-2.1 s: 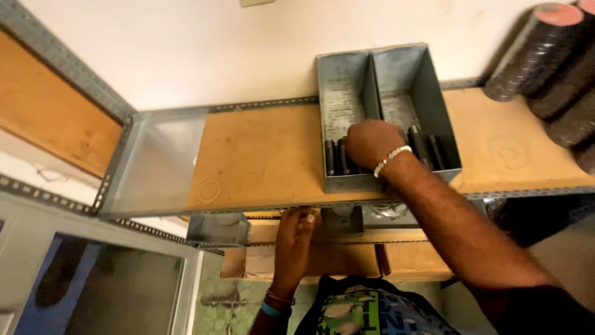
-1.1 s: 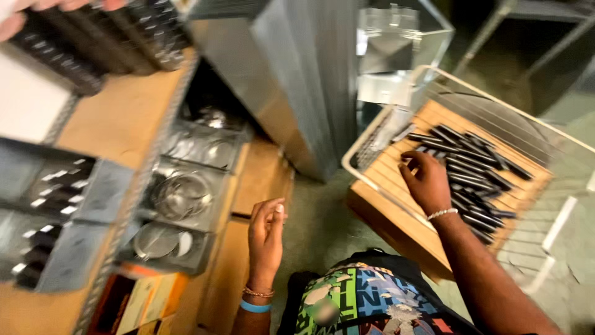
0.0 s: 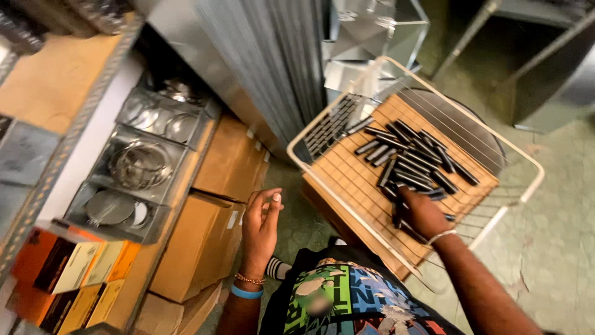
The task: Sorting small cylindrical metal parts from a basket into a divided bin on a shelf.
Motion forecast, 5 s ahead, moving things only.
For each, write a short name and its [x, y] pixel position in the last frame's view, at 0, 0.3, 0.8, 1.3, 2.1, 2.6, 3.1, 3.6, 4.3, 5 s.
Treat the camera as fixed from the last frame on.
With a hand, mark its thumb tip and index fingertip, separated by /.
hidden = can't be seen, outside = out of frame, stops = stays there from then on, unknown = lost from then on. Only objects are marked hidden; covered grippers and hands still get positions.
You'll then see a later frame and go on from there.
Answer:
short black metal pipe: [398, 214] [316, 173] [107, 180] outside outside hidden hidden hidden hidden hidden
short black metal pipe: hidden hidden hidden hidden hidden hidden [396, 195] [392, 190] [385, 189] outside
left hand: [276, 197]/[280, 192] [209, 208]/[217, 201] [80, 268]/[97, 256] [19, 276]/[48, 264] [1, 252]/[21, 238] [195, 213]/[178, 182] [355, 214]/[353, 201] [407, 213]/[397, 209] [374, 187]/[369, 188] outside
right hand: [399, 212]/[398, 198] [322, 168]/[325, 146] [113, 156]/[106, 142] outside outside [292, 173]/[290, 160] [449, 202]/[454, 188] [487, 236]/[491, 220] [451, 215]/[453, 197] [212, 165]/[209, 150]

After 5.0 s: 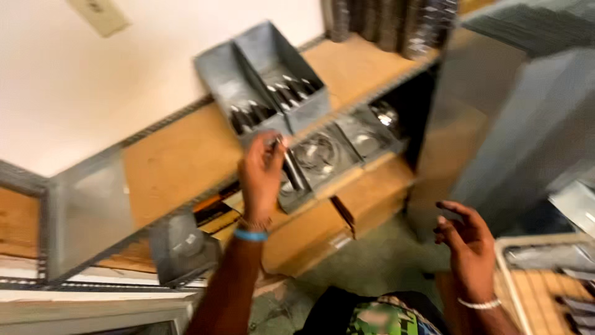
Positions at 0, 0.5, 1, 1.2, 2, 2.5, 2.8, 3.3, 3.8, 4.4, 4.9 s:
short black metal pipe: [291, 169] [262, 112] [266, 108] hidden hidden hidden hidden hidden hidden hidden hidden
short black metal pipe: [583, 270] [583, 270] [583, 270] [583, 270] [583, 270] [580, 268] [569, 266] [579, 247] [349, 154] [256, 95] [267, 106]
left hand: [284, 142]/[279, 137] [256, 85]/[253, 101] [251, 97]/[256, 97] [272, 74]/[274, 68] [480, 246]/[480, 233] [546, 272]/[552, 275] [552, 268]/[563, 264] [571, 262]/[577, 245] [354, 164]/[348, 129] [270, 100]/[254, 88] [255, 96]/[248, 82]
right hand: [440, 221]/[444, 206] [393, 151]/[393, 138] [387, 112]/[384, 103] [398, 116]/[397, 107] [566, 316]/outside outside outside outside [426, 221]/[442, 193] [351, 143]/[355, 117] [345, 120]/[348, 94]

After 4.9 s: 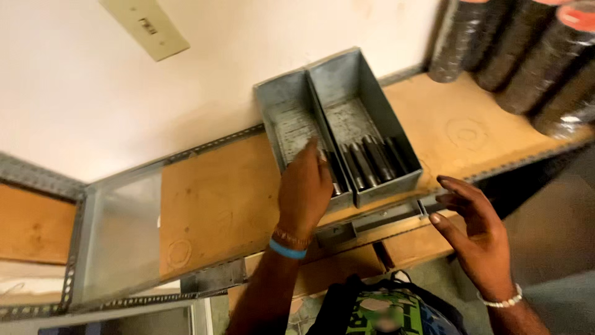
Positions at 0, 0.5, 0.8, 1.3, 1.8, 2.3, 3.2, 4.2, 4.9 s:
short black metal pipe: outside outside outside outside outside outside [392, 150] hidden hidden
left hand: [321, 160]/[315, 136] [478, 283]/[481, 265] outside outside outside outside [399, 145]/[385, 116] [407, 164]/[416, 145] outside
right hand: [434, 218]/[446, 185] outside/[572, 321] outside outside outside outside [523, 285]/[542, 256] [528, 221]/[543, 194] outside

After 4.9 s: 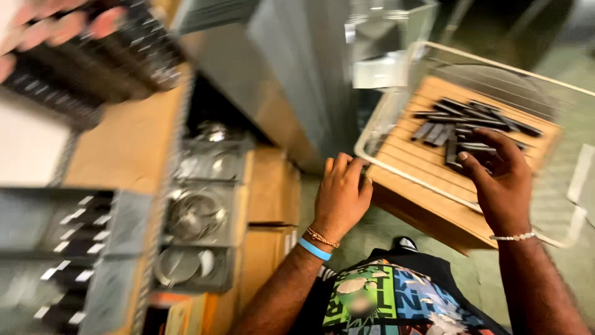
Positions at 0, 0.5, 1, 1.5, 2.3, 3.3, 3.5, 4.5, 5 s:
short black metal pipe: [496, 213] [496, 213] [474, 223] [477, 218] [402, 162] [29, 298] [28, 292] hidden hidden
left hand: [365, 180]/[365, 167] [481, 199]/[484, 195] [471, 222]/[470, 216] [471, 208]/[469, 209] [403, 171]/[391, 133] [44, 289]/[3, 296] [47, 282]/[33, 293] [189, 189]/[183, 181] [380, 152]/[376, 141]
right hand: [462, 156]/[474, 134] outside outside outside [484, 161]/[488, 136] [175, 185]/[157, 172] [155, 178]/[137, 168] [259, 146]/[252, 127] [435, 126]/[441, 105]

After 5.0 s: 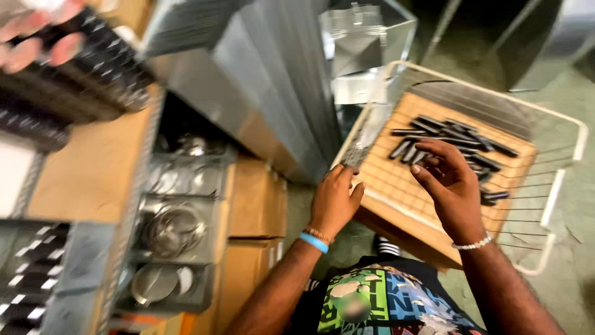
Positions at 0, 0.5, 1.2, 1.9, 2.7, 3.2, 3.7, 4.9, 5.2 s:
short black metal pipe: [399, 150] [392, 156] [336, 167] outside outside outside stops
short black metal pipe: [409, 154] [409, 154] hidden hidden hidden hidden hidden [398, 158] [360, 174]
left hand: [361, 186]/[358, 174] [393, 163]/[386, 159] [339, 165]/[333, 160] outside [21, 287]/[30, 286] outside [186, 209]/[179, 195] [398, 168]/[391, 164] [398, 158]/[388, 155]
right hand: [412, 168]/[418, 147] [499, 172]/[504, 150] [410, 172]/[404, 153] [220, 252]/[206, 236] [119, 240]/[107, 236] [126, 232]/[113, 226] [233, 203]/[227, 174] [515, 189]/[513, 172] [473, 183]/[471, 168]

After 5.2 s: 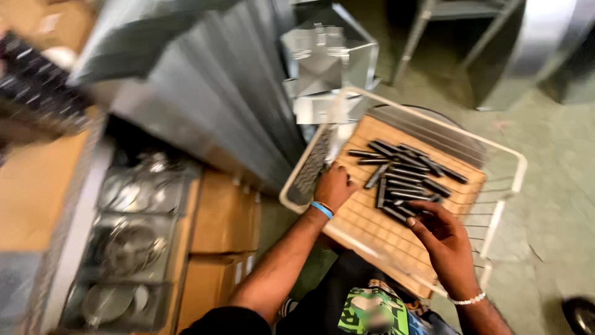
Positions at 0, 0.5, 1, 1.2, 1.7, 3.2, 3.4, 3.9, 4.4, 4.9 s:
short black metal pipe: [318, 199] [133, 279] outside outside hidden hidden hidden hidden hidden hidden
short black metal pipe: [376, 176] [376, 176] [376, 176] [376, 176] [376, 176] [376, 176] [376, 176] [359, 177] [220, 231] outside
left hand: [355, 184]/[346, 180] [118, 260]/[120, 249] outside outside outside [357, 200]/[353, 192] [359, 194]/[361, 188] [357, 183]/[352, 178] [203, 222]/[197, 209] outside
right hand: [409, 222]/[409, 205] [234, 258]/[230, 242] [129, 280]/[118, 269] [87, 278]/[78, 269] [41, 254]/[33, 252] [383, 223]/[390, 204] [414, 229]/[417, 212] [441, 228]/[441, 211] [270, 241]/[263, 225] [113, 294]/[96, 283]

